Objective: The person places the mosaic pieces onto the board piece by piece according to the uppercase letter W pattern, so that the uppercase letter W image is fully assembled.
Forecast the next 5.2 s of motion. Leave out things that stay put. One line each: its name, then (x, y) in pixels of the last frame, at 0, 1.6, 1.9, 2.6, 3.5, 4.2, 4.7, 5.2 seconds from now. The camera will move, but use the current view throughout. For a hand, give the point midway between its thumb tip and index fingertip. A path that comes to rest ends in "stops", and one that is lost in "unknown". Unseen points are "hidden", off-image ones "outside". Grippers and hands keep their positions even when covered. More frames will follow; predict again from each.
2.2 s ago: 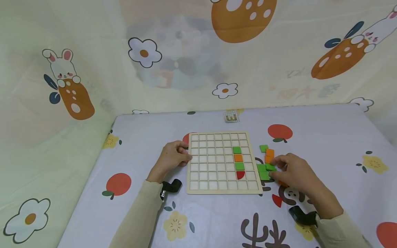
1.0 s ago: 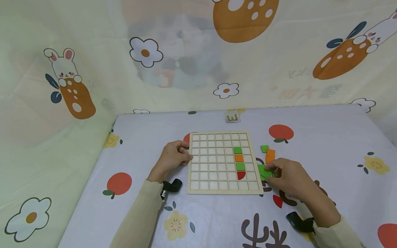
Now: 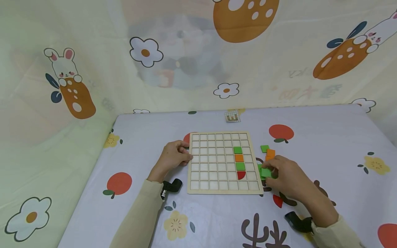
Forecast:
green square tile: (266, 172) (234, 175) stops
right hand: (267, 173) (240, 175) (239, 175) (238, 175) (237, 175) (237, 174) (249, 164) (274, 153)

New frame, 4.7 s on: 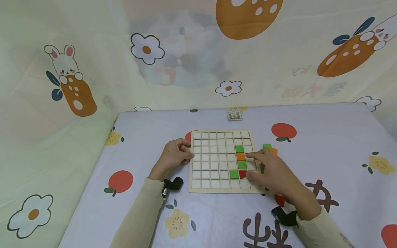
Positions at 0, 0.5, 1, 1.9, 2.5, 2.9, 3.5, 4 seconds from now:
orange square tile: (274, 151) (273, 152) (272, 154) (273, 154) (279, 160) (274, 154) (251, 152) (239, 153)
right hand: (251, 163) (276, 152) (278, 155) (275, 153) (283, 160) (277, 156) (256, 154) (245, 154)

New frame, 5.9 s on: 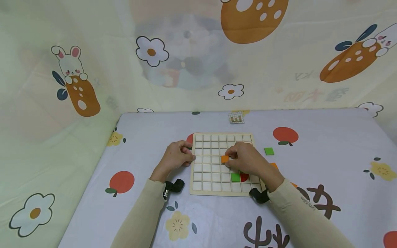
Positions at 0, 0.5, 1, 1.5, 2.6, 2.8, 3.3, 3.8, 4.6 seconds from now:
green square tile: (269, 152) (269, 152) (269, 152) (269, 152) (269, 150) (269, 151) (265, 154) (261, 153) (258, 153)
right hand: (232, 160) (232, 160) (232, 159) (232, 159) (272, 149) (272, 151) (268, 155) (265, 150) (262, 153)

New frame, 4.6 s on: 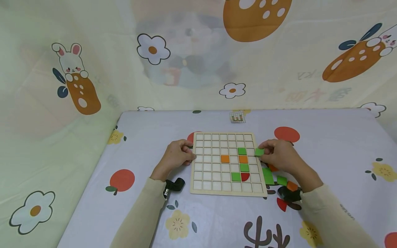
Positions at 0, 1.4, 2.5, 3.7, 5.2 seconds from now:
green square tile: (259, 152) (231, 164) (226, 166) stops
right hand: (263, 153) (238, 165) (234, 166) (234, 167) (276, 166)

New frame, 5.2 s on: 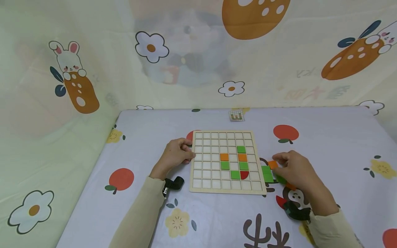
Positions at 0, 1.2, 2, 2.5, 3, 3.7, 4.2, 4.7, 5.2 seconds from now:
orange square tile: (273, 165) (275, 165) (275, 164) (259, 165) (238, 169) (229, 172) (226, 174) stops
right hand: (275, 164) (277, 164) (278, 166) (262, 166) (244, 170) (235, 173) stops

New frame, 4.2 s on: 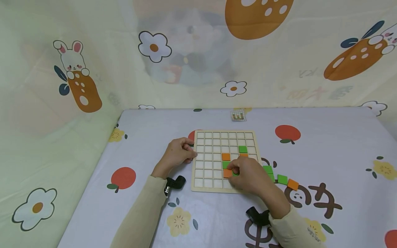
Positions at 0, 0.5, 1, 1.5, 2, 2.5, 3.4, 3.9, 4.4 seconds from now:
right hand: (236, 174) (236, 174) (236, 174) (237, 174) (236, 172) (264, 165) (274, 173) (274, 172) (272, 164)

